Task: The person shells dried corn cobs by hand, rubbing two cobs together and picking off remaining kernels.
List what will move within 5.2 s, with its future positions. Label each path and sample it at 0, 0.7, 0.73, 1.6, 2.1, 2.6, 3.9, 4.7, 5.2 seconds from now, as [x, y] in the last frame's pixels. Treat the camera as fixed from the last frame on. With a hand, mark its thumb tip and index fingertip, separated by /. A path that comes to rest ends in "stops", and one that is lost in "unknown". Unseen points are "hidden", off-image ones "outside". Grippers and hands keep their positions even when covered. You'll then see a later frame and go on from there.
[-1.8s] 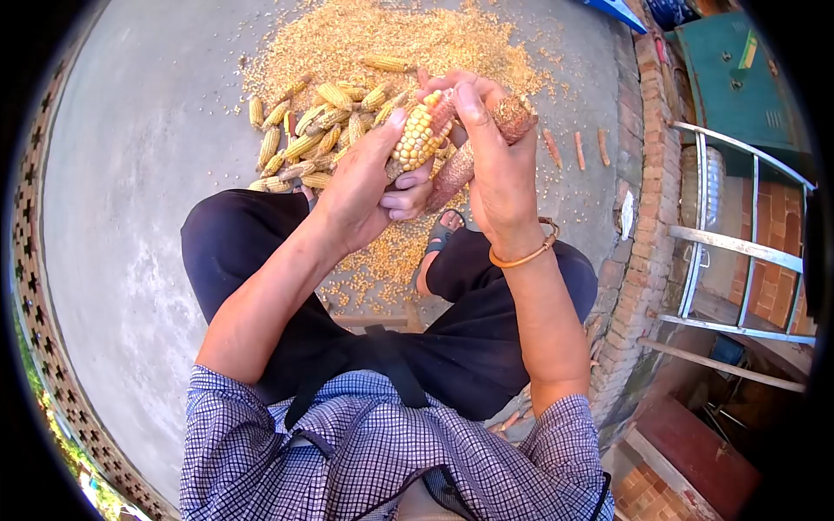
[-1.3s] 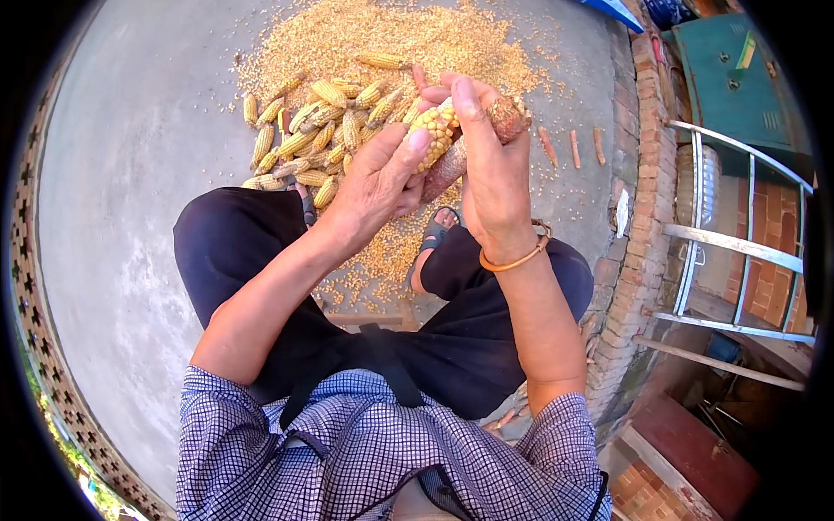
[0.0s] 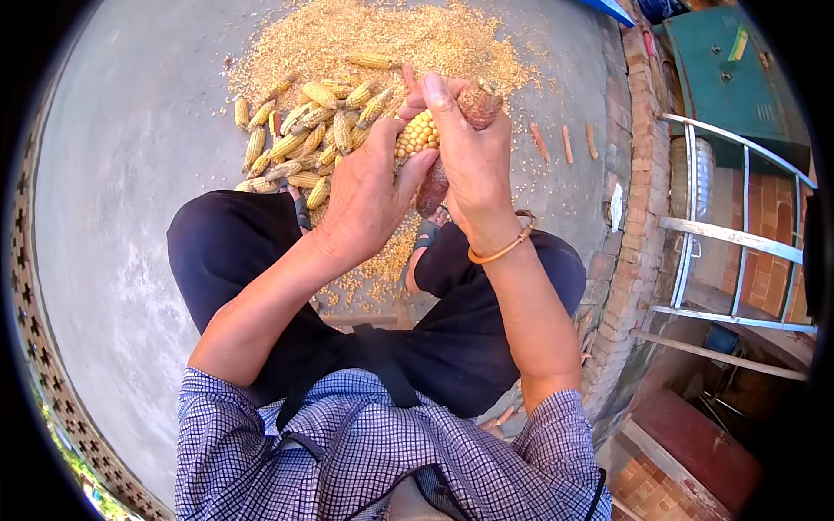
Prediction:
partly shelled corn ear: [420, 133] [406, 132] [406, 132] [402, 151] [393, 158] [393, 167] stops
bare reddish corn cob: [456, 146] [474, 140] [475, 141] [471, 134] [459, 137] [455, 140] [461, 136] [466, 128] [464, 140]
left hand: [432, 157]/[407, 131] [376, 110]/[440, 153] [376, 110]/[440, 153] [378, 112]/[432, 135] [379, 121]/[416, 150] [379, 118]/[420, 148] [379, 144]/[421, 137] [362, 125]/[426, 140] [375, 135]/[425, 145]
right hand: [432, 80]/[420, 93] [452, 83]/[430, 83] [452, 84]/[431, 82] [428, 99]/[425, 94] [404, 107]/[411, 107] [400, 116]/[407, 115] [403, 117]/[407, 112] [416, 107]/[414, 106] [411, 113]/[416, 112]

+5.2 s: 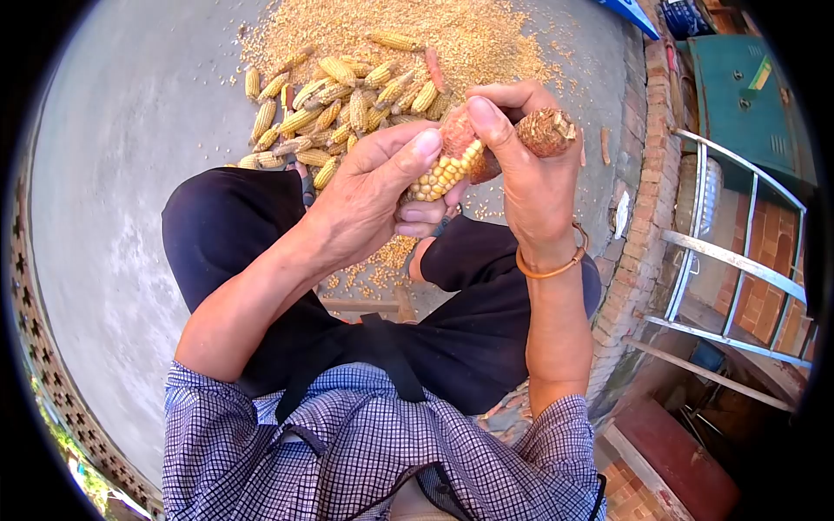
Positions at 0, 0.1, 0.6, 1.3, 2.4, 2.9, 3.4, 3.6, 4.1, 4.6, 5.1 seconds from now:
partly shelled corn ear: [448, 162] [449, 162] [449, 159] [445, 162] [453, 156] [436, 151] [446, 171] [449, 177] [440, 168] [430, 159] [451, 153]
bare reddish corn cob: [524, 145] [526, 146] [538, 139] [520, 148] [524, 145] [519, 146] [474, 161] [503, 155] [472, 141] [492, 144] [481, 164]
left hand: [433, 125]/[477, 143] [432, 122]/[473, 150] [406, 106]/[478, 141] [427, 130]/[464, 130] [442, 134]/[475, 134] [418, 108]/[451, 148] [448, 159]/[446, 170] [445, 141]/[457, 164] [442, 148]/[449, 152] [443, 111]/[461, 132] [455, 143]/[466, 163]
right hand: [471, 107]/[474, 105] [471, 110]/[474, 108] [491, 107]/[481, 92] [469, 108]/[472, 101] [487, 101]/[482, 100] [477, 101]/[478, 110] [437, 129]/[460, 141] [466, 96]/[470, 129] [432, 116]/[457, 128] [424, 125]/[442, 101] [451, 85]/[449, 99]

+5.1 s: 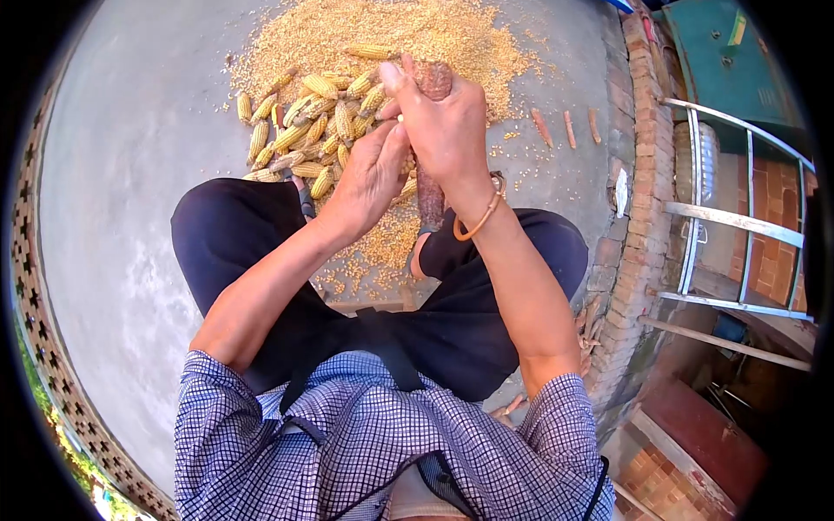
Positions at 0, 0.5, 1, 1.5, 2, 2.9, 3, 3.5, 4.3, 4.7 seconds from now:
partly shelled corn ear: [405, 137] [408, 135] [412, 134] [401, 126] [390, 117] [413, 137] [415, 139] [409, 139] [396, 140] [379, 137]
bare reddish corn cob: [431, 141] [380, 140] [443, 134] [414, 106] [436, 120] [424, 99] [443, 138] [390, 135] [446, 113] [428, 121]
left hand: [406, 126]/[423, 145] [370, 120]/[395, 122] [396, 111]/[418, 129] [410, 114]/[421, 126] [374, 95]/[397, 112] [415, 139]/[422, 140] [414, 127]/[425, 137] [387, 118]/[407, 126] [392, 101]/[414, 134] [382, 106]/[390, 136]
right hand: [389, 76]/[395, 90] [336, 142]/[375, 124] [431, 52]/[407, 71] [376, 97]/[399, 102] [415, 68]/[402, 71] [381, 90]/[411, 101] [405, 71]/[411, 95] [346, 132]/[383, 120] [400, 80]/[407, 97] [373, 105]/[399, 107]

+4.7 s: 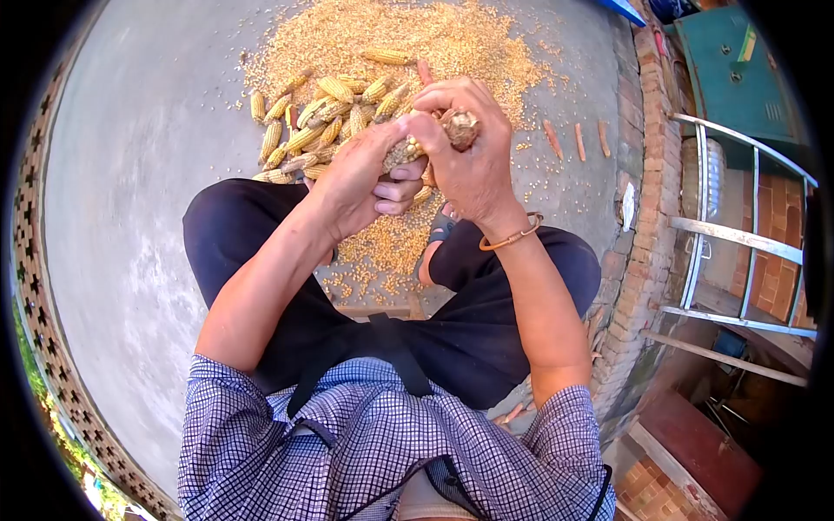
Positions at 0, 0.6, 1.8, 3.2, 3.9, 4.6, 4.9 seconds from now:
partly shelled corn ear: [405, 148] [449, 144] [421, 146] hidden [419, 134] [451, 157] [430, 120]
bare reddish corn cob: [456, 135] [471, 164] [478, 121] [432, 152] [482, 130] [481, 169] [492, 150]
left hand: [409, 116]/[415, 147] [447, 146]/[445, 163] [415, 116]/[432, 144] [428, 174]/[433, 159] [436, 148]/[443, 147] [411, 181]/[432, 145] [424, 160]/[421, 121]
right hand: [404, 117]/[428, 120] [469, 69]/[449, 97] [422, 108]/[442, 115] [384, 145]/[422, 135] [437, 98]/[442, 113] [446, 89]/[443, 120] [464, 81]/[453, 97]

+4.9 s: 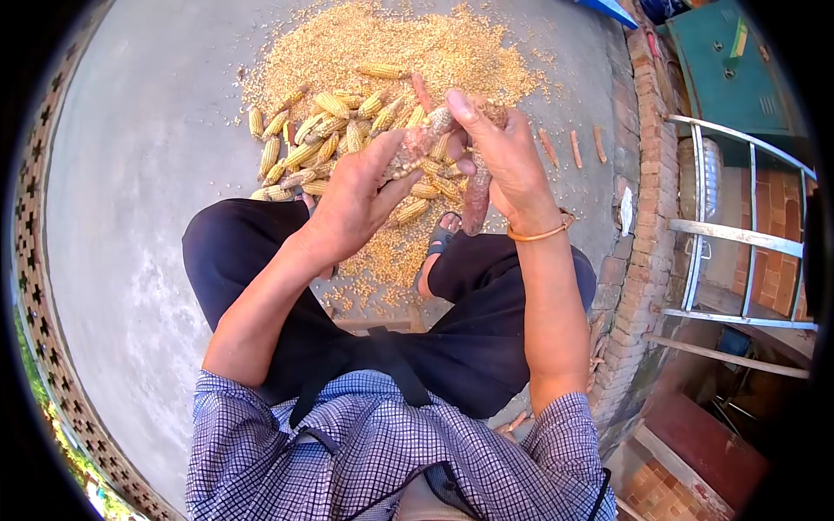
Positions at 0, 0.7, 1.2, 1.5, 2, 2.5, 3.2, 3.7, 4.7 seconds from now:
partly shelled corn ear: [420, 139] [410, 147] [386, 128] [364, 118] [420, 144] [430, 149] [430, 129] [395, 117] hidden
bare reddish corn cob: [481, 167] [454, 175] [432, 207] [443, 189] [459, 139] [473, 130] [484, 93] [454, 127] [485, 115]
left hand: [415, 179]/[412, 140] [410, 177]/[414, 123] [398, 152]/[403, 122] [371, 119]/[380, 126] [427, 161]/[410, 149] [437, 167]/[413, 173] [438, 139]/[425, 145] [377, 108]/[415, 133] [433, 145]/[438, 129]
right hand: [450, 100]/[441, 115] [425, 118]/[423, 121] [410, 123]/[387, 114] [415, 121]/[415, 106] [437, 98]/[429, 105] [445, 93]/[435, 111] [448, 66]/[439, 87] [461, 64]/[431, 73] [453, 79]/[441, 100]

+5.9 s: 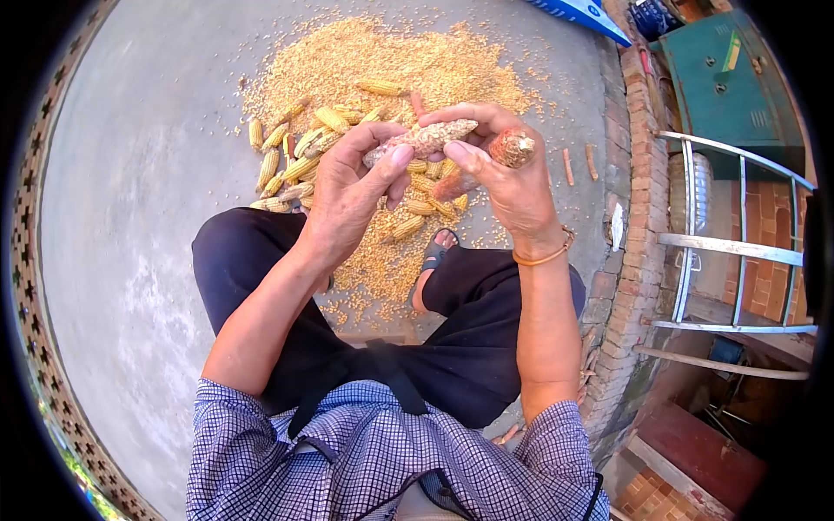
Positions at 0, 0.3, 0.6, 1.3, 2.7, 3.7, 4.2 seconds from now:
partly shelled corn ear: [422, 138] [415, 141] [415, 144] [508, 137] hidden hidden hidden
bare reddish corn cob: [485, 163] [478, 165] [475, 164] [563, 147] [502, 196] [486, 155] [482, 158]
left hand: [407, 147]/[413, 139] [409, 151]/[406, 135] [411, 153]/[406, 135] [382, 141]/[376, 115] [410, 173]/[406, 142] [425, 182]/[420, 164] [427, 186]/[424, 168]
right hand: [448, 147]/[438, 123] [451, 145]/[435, 119] [451, 146]/[433, 118] [525, 140]/[527, 130] [492, 200]/[501, 196] [480, 161]/[494, 139] [470, 163]/[477, 150]

